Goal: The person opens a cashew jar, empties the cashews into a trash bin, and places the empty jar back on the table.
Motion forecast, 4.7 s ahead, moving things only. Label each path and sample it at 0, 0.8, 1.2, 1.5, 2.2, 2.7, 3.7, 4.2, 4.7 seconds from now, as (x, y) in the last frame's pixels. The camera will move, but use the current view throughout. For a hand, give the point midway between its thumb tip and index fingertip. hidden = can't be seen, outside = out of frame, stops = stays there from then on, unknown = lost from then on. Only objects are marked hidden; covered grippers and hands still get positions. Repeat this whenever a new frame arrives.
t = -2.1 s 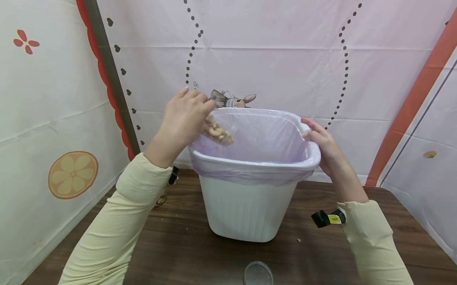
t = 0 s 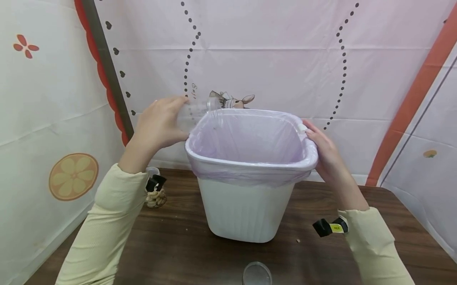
tall clear plastic jar: (194, 115) (178, 122) (166, 141) (162, 159) (176, 199) (198, 220) (216, 246) (223, 255) (222, 259)
left hand: (187, 117) (173, 130) (167, 150) (162, 167) (180, 209) (198, 229) (215, 253) (221, 262) (219, 267)
right hand: (302, 125) (310, 139) (313, 152) (308, 166) (303, 188) (298, 203) (283, 226) (275, 235) (270, 239)

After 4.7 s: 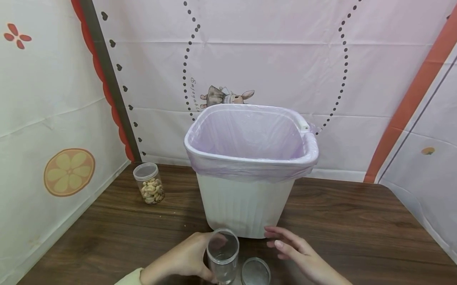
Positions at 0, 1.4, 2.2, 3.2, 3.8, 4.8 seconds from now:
small translucent jar lid: (146, 171) (146, 171) (146, 171) (146, 172) (145, 164) (160, 174)
left hand: (219, 263) (146, 187) (138, 183) (146, 184) (142, 175) (147, 181)
right hand: (269, 236) (247, 214) (217, 198) (169, 180) (156, 178) (152, 175)

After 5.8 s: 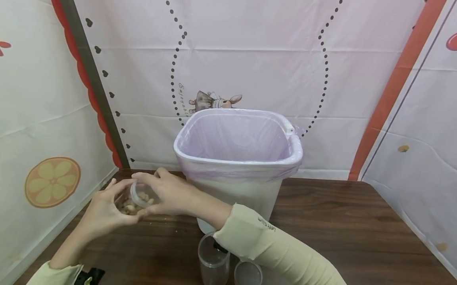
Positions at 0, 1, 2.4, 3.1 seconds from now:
short clear plastic nut jar: (131, 199) (126, 195) (125, 193) (121, 190)
small translucent jar lid: (144, 194) (140, 184) (134, 178) (129, 175)
left hand: (138, 199) (135, 196) (129, 191) (124, 190)
right hand: (130, 195) (130, 185) (127, 176) (124, 176)

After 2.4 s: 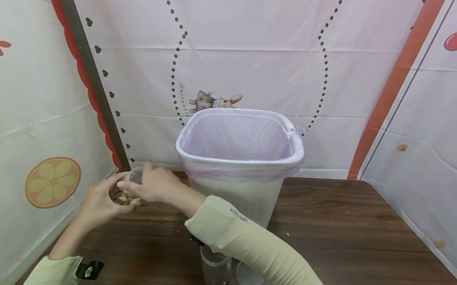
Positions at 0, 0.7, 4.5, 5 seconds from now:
short clear plastic nut jar: (126, 192) (122, 190) (101, 176) (88, 171)
small translucent jar lid: (136, 177) (130, 175) (164, 207) (164, 207)
left hand: (130, 190) (126, 190) (103, 174) (84, 167)

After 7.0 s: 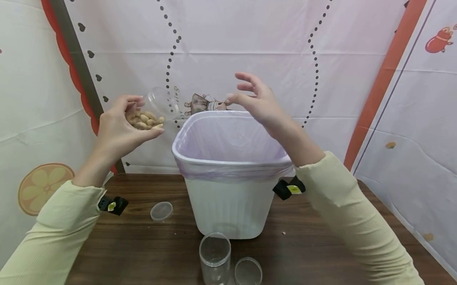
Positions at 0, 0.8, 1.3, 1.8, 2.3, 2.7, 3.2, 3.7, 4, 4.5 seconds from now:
short clear plastic nut jar: (151, 112) (174, 111) (185, 114) (187, 117) (192, 120) (198, 122) (202, 125) (203, 128) stops
left hand: (149, 115) (170, 112) (179, 116) (182, 117) (184, 119) (189, 122) (192, 124) stops
right hand: (229, 85) (273, 102) (276, 120) (275, 129) stops

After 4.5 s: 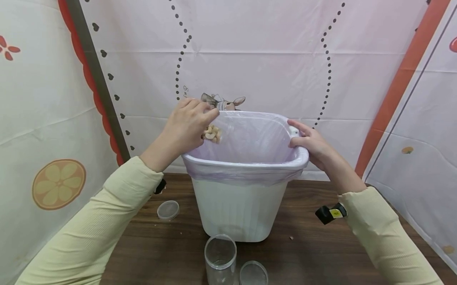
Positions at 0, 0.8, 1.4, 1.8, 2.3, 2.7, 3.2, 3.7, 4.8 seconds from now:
short clear plastic nut jar: (212, 130) (212, 132) (212, 134) (213, 134) (212, 134) (212, 130) (207, 121) (203, 114) (164, 111)
left hand: (202, 123) (203, 123) (206, 120) (209, 120) (207, 120) (203, 121) (200, 119) (196, 115) (164, 115)
right hand: (287, 133) (287, 133) (287, 133) (287, 133) (287, 133) (287, 132) (287, 132) (287, 130) (303, 132)

